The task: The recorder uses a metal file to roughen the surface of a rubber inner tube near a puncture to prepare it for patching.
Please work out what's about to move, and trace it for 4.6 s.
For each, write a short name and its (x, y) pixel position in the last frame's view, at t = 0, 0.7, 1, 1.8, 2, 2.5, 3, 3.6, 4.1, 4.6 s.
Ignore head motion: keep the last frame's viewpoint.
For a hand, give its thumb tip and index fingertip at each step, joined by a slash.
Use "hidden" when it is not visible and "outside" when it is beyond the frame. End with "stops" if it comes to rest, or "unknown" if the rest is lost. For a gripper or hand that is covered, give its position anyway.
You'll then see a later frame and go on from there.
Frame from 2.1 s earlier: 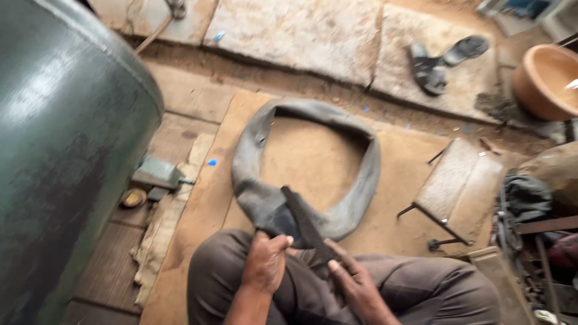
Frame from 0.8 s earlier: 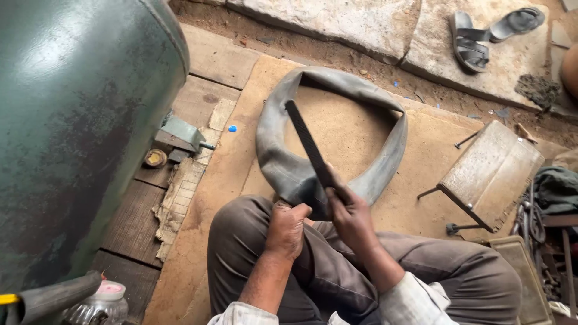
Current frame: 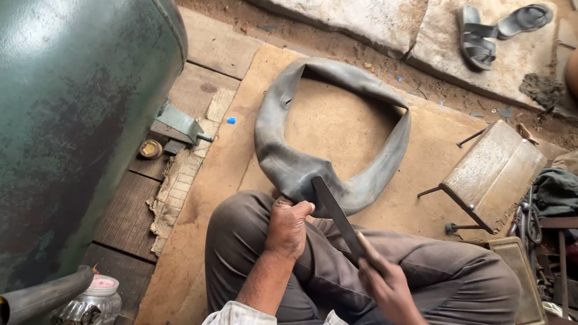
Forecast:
flat metal file: (340, 220) (330, 208) (322, 170) (337, 223) (313, 158) (321, 186) (332, 207) (330, 199) (339, 222) (340, 213)
right hand: (360, 264)/(357, 235) (347, 252)/(345, 222) (336, 209)/(336, 183) (352, 259)/(350, 230) (325, 199)/(326, 174) (334, 224)/(335, 196) (346, 249)/(345, 221) (343, 238)/(342, 211) (358, 260)/(354, 232) (359, 253)/(357, 225)

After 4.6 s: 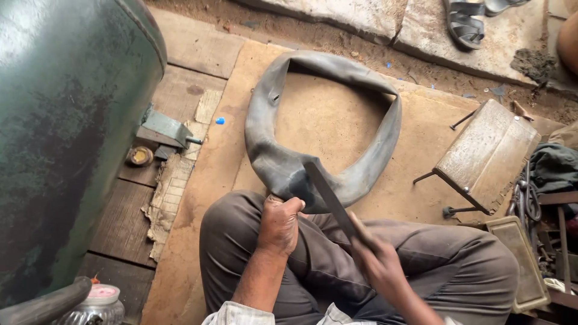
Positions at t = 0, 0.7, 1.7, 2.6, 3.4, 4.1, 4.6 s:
flat metal file: (335, 207) (331, 216) (324, 176) (305, 180) (310, 156) (327, 203) (320, 158)
left hand: (301, 203)/(304, 184) (302, 201)/(306, 194) (300, 204)/(304, 185) (298, 197)/(299, 180) (295, 198)/(297, 178) (294, 200)/(295, 176) (294, 199)/(299, 181)
right hand: (356, 246)/(353, 217) (351, 257)/(349, 229) (341, 214)/(337, 188) (320, 217)/(319, 186) (324, 197)/(323, 171) (352, 243)/(347, 215) (336, 196)/(335, 173)

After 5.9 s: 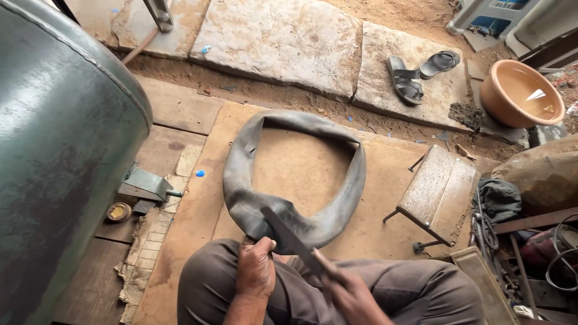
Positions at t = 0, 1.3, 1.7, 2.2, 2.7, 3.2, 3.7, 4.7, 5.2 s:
flat metal file: (293, 241) (298, 245) (292, 219) (281, 186) (278, 197) (285, 206) (305, 235) (305, 230) (299, 202)
right hand: (323, 278)/(315, 251) (326, 284)/(317, 256) (317, 253)/(310, 227) (300, 226)/(296, 209) (299, 231)/(296, 215) (303, 242)/(300, 217) (327, 275)/(322, 247) (329, 264)/(322, 239) (320, 236)/(315, 213)

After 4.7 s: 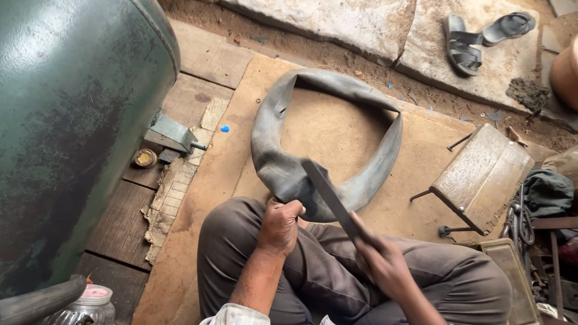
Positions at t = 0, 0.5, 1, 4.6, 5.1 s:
grey rubber inner tube: (286, 175) (289, 178) (291, 175) (299, 181) (304, 172)
flat metal file: (332, 201) (331, 171) (316, 142) (404, 194) (404, 194)
left hand: (301, 207)/(305, 199) (302, 209)/(305, 198) (301, 204)/(307, 197) (283, 171)/(288, 161) (284, 164)/(287, 154)
right hand: (354, 239)/(350, 213) (349, 210)/(346, 186) (335, 181)/(335, 160) unknown

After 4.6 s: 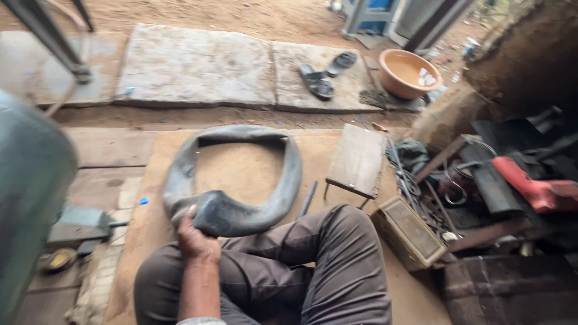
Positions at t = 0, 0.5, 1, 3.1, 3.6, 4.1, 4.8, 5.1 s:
grey rubber inner tube: (210, 211) (217, 207) hidden (208, 209) (203, 215) (203, 214) (211, 206) (201, 193)
smartphone in orange case: hidden (469, 188) (458, 155) hidden hidden hidden hidden hidden

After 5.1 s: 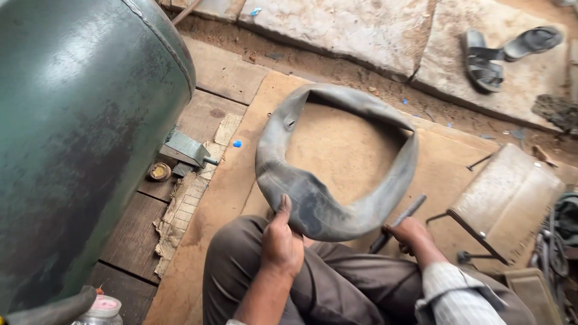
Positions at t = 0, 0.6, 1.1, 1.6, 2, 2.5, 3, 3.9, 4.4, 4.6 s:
flat metal file: (399, 223) (403, 215) (419, 200) (437, 189) (383, 198) (385, 196) (362, 195) (319, 210) stops
left hand: (282, 197)/(294, 187) (282, 200)/(292, 191) (280, 201)/(292, 191) (278, 180)/(287, 172) (282, 181)/(283, 172) (285, 180)/(291, 174) (293, 188)/(295, 178) (293, 195)/(301, 188) (294, 196)/(304, 191) (296, 196)/(306, 191)
right hand: (384, 227)/(394, 238) (396, 225)/(397, 232) (412, 204)/(408, 205) (420, 227)/(406, 217) (377, 230)/(375, 229) (381, 229)/(378, 230) (375, 227)/(368, 235) (333, 244)/(329, 253) stops

